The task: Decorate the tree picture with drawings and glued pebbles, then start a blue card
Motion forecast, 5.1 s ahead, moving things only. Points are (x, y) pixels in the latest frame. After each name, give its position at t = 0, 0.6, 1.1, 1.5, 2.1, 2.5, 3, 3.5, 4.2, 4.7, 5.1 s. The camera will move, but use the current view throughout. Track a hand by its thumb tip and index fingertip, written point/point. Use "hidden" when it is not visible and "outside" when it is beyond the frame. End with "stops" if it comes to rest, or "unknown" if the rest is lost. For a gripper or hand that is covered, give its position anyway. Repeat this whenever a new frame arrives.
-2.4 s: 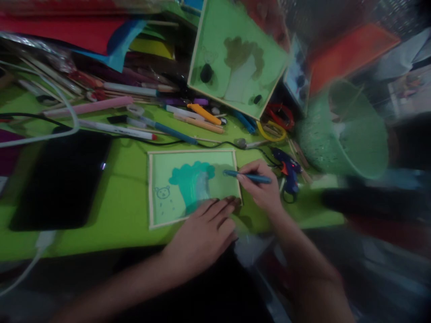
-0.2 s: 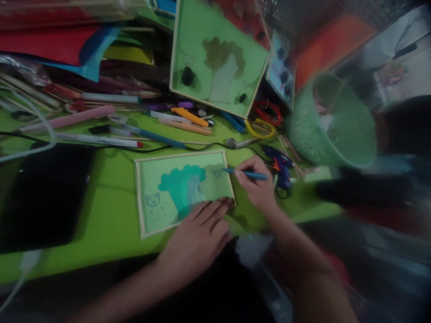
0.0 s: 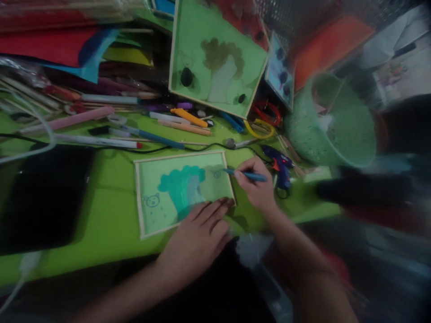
blue marker pen: (246, 175) (247, 176) (249, 177) (250, 180) (245, 185) (244, 187) stops
right hand: (237, 172)/(240, 175) (237, 174)/(240, 176) (239, 179)/(240, 174) (240, 179)/(245, 177) (236, 182)/(241, 184) (233, 187)/(238, 187) stops

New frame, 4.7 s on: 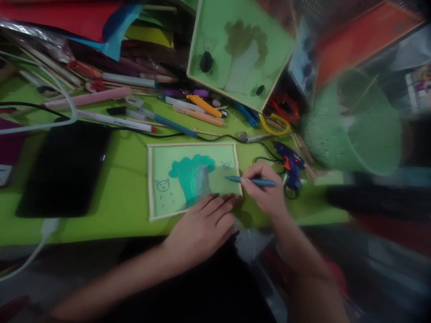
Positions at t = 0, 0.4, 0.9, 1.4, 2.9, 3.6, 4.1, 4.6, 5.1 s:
blue marker pen: (252, 181) (252, 182) (255, 185) (254, 185) (257, 181) (259, 181) (262, 183) stops
right hand: (242, 179)/(247, 181) (242, 179)/(247, 182) (245, 183)/(250, 185) (243, 183)/(248, 185) (247, 178)/(252, 179) (249, 177)/(255, 182) (252, 179)/(258, 183) (248, 182)/(254, 186) (248, 181)/(255, 187)

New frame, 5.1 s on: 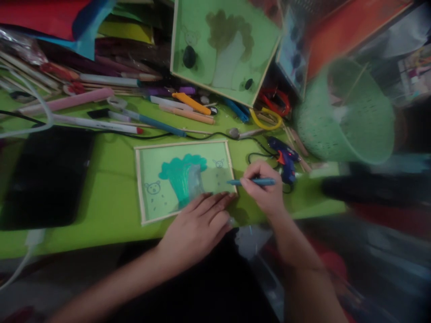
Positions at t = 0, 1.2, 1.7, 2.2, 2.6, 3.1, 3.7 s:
blue marker pen: (253, 182) (272, 172) (281, 172) (269, 174) (241, 190) (233, 190) (234, 182)
clear marker cap: hidden (223, 233) (150, 214) (158, 182) (193, 183) (203, 197) hidden
left hand: (229, 222)/(227, 218) (220, 231)/(226, 228) (152, 214)/(160, 208) (157, 187)/(164, 177) (185, 188)/(194, 178) (203, 201)/(204, 192) (217, 201)/(214, 189)
right hand: (241, 179)/(247, 183) (266, 166)/(268, 168) (277, 166)/(274, 167) (269, 173)/(266, 167) (243, 192)/(242, 190) (237, 189)/(235, 193) (249, 181)/(248, 187)

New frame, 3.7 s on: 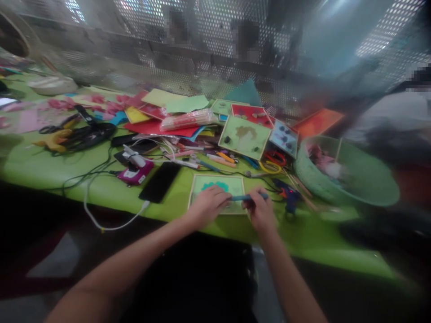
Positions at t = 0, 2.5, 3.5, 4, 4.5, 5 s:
blue marker pen: (244, 197) (208, 161) stops
small grey pebble: (247, 173) hidden (258, 166) (254, 172) (239, 167) (226, 171)
left hand: (231, 201)/(231, 200) (221, 185)/(225, 182) (216, 177)/(221, 174) (209, 170)/(212, 169) (221, 171)/(227, 170) (225, 170)/(227, 173)

